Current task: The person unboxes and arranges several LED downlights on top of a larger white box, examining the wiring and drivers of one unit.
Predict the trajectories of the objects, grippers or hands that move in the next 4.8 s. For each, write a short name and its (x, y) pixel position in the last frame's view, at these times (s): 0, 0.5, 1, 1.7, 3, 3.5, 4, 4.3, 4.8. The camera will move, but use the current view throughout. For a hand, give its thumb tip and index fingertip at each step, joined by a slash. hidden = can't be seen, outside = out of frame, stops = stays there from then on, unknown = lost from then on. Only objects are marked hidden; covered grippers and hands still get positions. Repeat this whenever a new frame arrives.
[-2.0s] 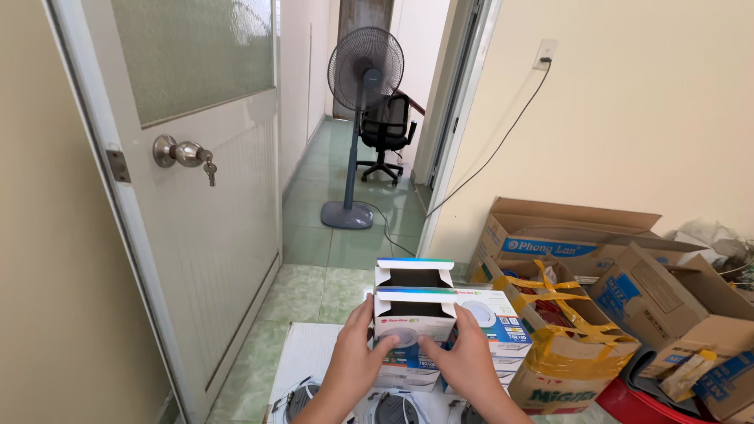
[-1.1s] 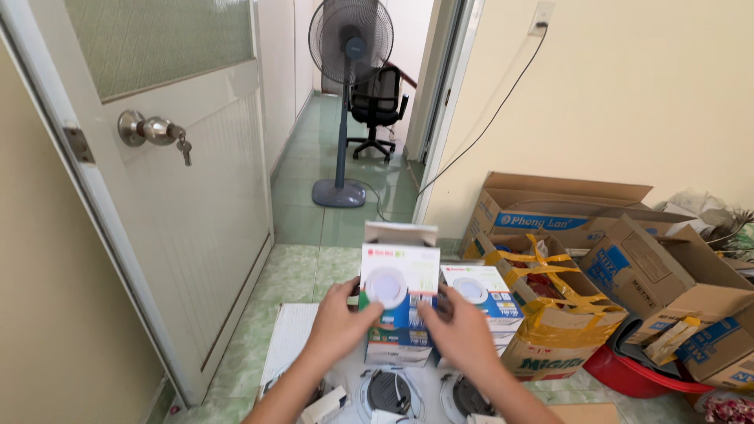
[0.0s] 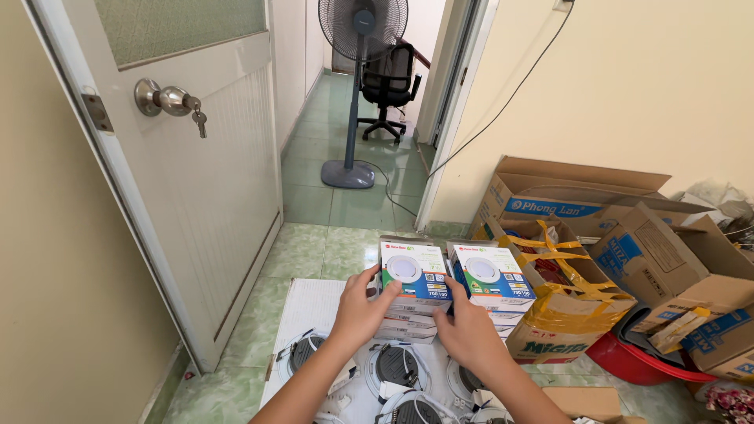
pair of LED downlight cartons: (413, 273) (415, 274) (415, 276) (438, 289) stops
round LED downlight with wired driver: (416, 413) (416, 413) (416, 413) (416, 413) (416, 413) (416, 413) outside outside outside
left hand: (396, 280)/(378, 264) (395, 281)/(379, 263) (396, 283)/(379, 264) (382, 335)/(364, 295) outside/(175, 419) outside outside outside outside/(402, 384)
right hand: (437, 307)/(444, 277) (449, 315)/(445, 278) (448, 317)/(445, 279) (447, 355)/(425, 345) outside outside outside outside outside/(499, 406)

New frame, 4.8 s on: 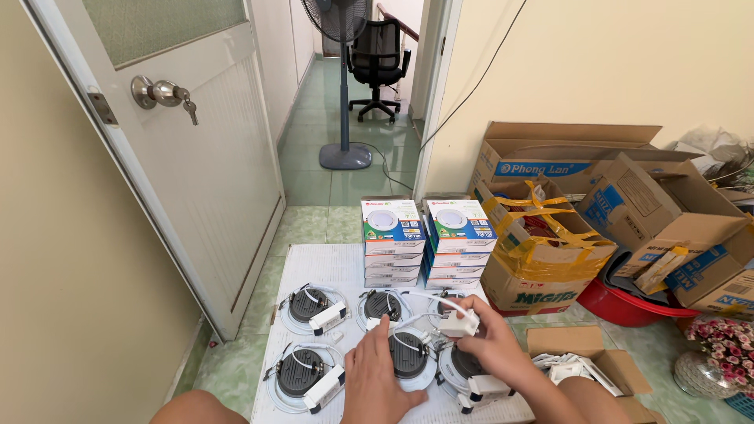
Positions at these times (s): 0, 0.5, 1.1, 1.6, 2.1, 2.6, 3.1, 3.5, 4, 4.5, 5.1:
round LED downlight with wired driver: (405, 356) (397, 355) (367, 328) (362, 288) (408, 260) (423, 248) (429, 247) (424, 235) (435, 225) (425, 228) (421, 237)
left hand: (425, 393)/(384, 314) (418, 390)/(375, 316) (351, 313)/(360, 325) (342, 276)/(354, 290) (388, 257)/(376, 251) (381, 262)/(386, 238) (381, 261)/(389, 256) (380, 242)/(380, 220) (404, 265)/(384, 213) (390, 243)/(380, 235) (399, 250)/(378, 242)
right hand: (458, 342)/(460, 321) (423, 335)/(440, 310) (424, 330)/(415, 313) (422, 371)/(400, 327) (438, 268)/(436, 249) (457, 267)/(462, 235) (464, 265)/(473, 254) (468, 264)/(467, 225) (472, 236)/(470, 215) (465, 236)/(459, 249) (463, 239)/(456, 248)

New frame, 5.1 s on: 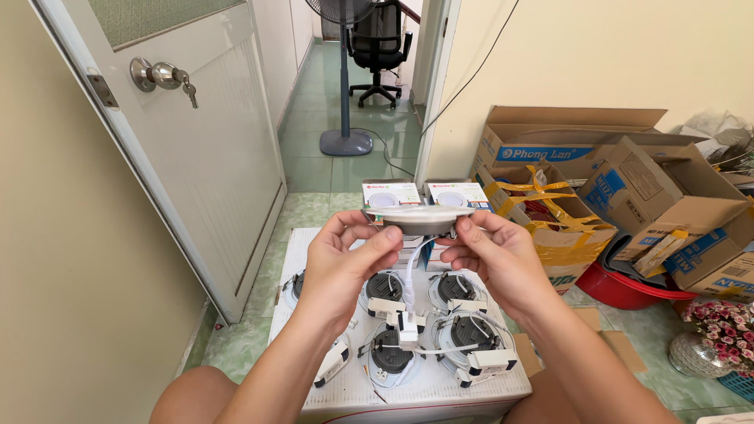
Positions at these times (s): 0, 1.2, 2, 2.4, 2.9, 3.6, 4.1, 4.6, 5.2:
round LED downlight with wired driver: (418, 218) (444, 238) (429, 218) (418, 219) (409, 232) (422, 220) (420, 212) (411, 235) (420, 214)
left hand: (395, 227)/(375, 221) (434, 245)/(437, 211) (384, 228)/(384, 202) (375, 232)/(377, 209) (410, 258)/(404, 231) (389, 244)/(374, 204) (394, 240)/(373, 214) (394, 237)/(377, 235) (399, 236)/(382, 205)
right hand: (458, 218)/(452, 227) (432, 249)/(426, 231) (462, 226)/(454, 209) (464, 217)/(459, 204) (430, 223)/(423, 207) (466, 217)/(464, 190) (448, 236)/(453, 224) (438, 233)/(437, 242) (441, 242)/(456, 210)

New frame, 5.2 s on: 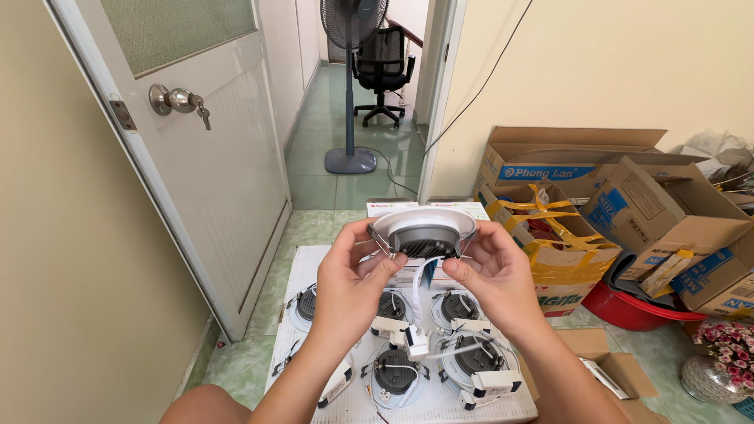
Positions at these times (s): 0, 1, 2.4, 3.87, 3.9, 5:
left hand: (402, 254)/(386, 225) (397, 244)/(384, 234) (382, 244)/(379, 237) (441, 274)/(427, 246) (442, 275)/(429, 248) (382, 250)/(381, 238)
right hand: (443, 261)/(457, 229) (449, 248)/(454, 219) (457, 241)/(448, 229) (421, 268)/(420, 272) (421, 269)/(420, 272) (444, 258)/(443, 263)

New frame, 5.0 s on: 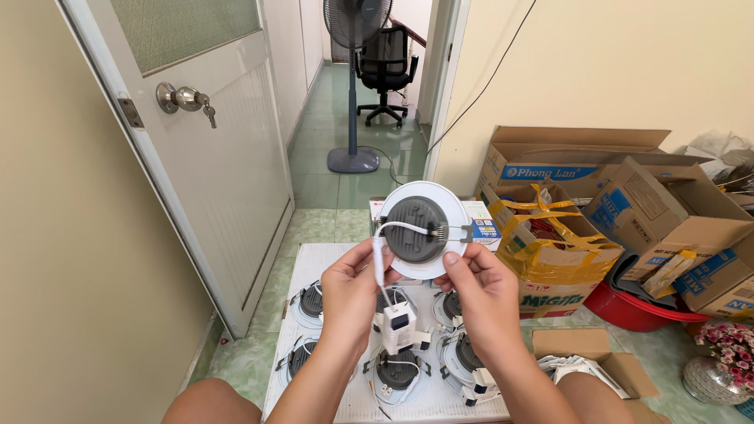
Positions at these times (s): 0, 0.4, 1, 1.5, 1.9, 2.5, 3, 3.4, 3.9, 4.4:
round LED downlight with wired driver: (422, 230) (397, 240) (433, 248) (405, 315) (404, 354) (408, 348) (413, 361) (417, 373) (425, 372) (425, 373)
left hand: (387, 248)/(385, 236) (400, 261)/(402, 253) (388, 320)/(394, 278) (412, 379)/(418, 355) (395, 336)/(417, 324) (398, 328)/(421, 319) (402, 343)/(425, 334) (408, 361)/(424, 348) (417, 363)/(419, 354) (413, 369)/(414, 354)
right hand: (448, 256)/(447, 261) (406, 283)/(415, 268) (463, 269)/(470, 278) (429, 331)/(438, 337) (420, 378)/(413, 382) (430, 402)/(424, 391) (422, 402)/(425, 376) (416, 406)/(429, 383) (435, 389)/(422, 391) (445, 383)/(416, 382)

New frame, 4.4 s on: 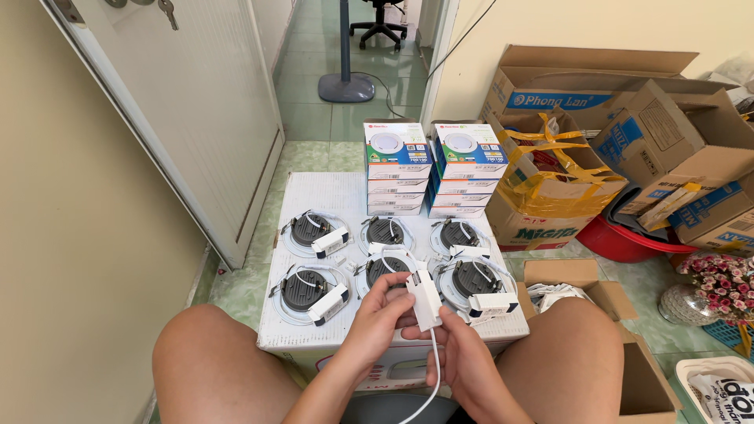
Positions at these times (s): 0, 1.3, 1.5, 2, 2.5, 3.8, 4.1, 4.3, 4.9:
round LED downlight with wired driver: (422, 297) (422, 298) (416, 298) (409, 296) (405, 292) (392, 278) (384, 279) (383, 279) (388, 285)
left hand: (410, 293)/(411, 279) (421, 296)/(419, 282) (418, 298)/(418, 283) (408, 290)/(418, 288) (400, 288)/(401, 273) (393, 274)/(397, 273) (372, 273)/(396, 271) (372, 275)/(399, 267) (402, 282)/(386, 269)
right hand: (442, 306)/(412, 306) (436, 313)/(411, 310) (427, 315)/(410, 313) (430, 315)/(410, 314) (411, 320)/(411, 306) unknown

